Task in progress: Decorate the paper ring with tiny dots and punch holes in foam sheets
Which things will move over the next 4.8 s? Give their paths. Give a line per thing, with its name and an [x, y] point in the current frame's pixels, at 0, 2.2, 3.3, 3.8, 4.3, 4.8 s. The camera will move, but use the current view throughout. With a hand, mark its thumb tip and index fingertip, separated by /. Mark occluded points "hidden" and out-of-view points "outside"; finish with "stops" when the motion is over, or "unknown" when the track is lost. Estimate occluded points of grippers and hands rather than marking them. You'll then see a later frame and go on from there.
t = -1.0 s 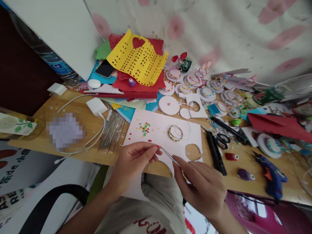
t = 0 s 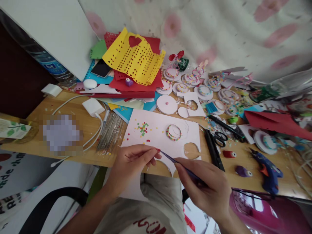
blue-grey tweezers: [181, 166] [164, 189] [170, 187] [167, 185] stops
blue hot glue gun: [268, 168] [311, 174] [228, 153] stops
tiny red dot: [159, 151] [167, 152] [181, 154] [179, 152] stops
left hand: [156, 150]/[161, 155] [175, 168]/[166, 192] [186, 168]/[171, 196] [184, 167]/[169, 195] [184, 166]/[169, 194] [185, 165]/[168, 193]
right hand: [177, 165]/[173, 164] [287, 172]/[296, 185] [220, 157]/[231, 152] [218, 157]/[228, 153] stops

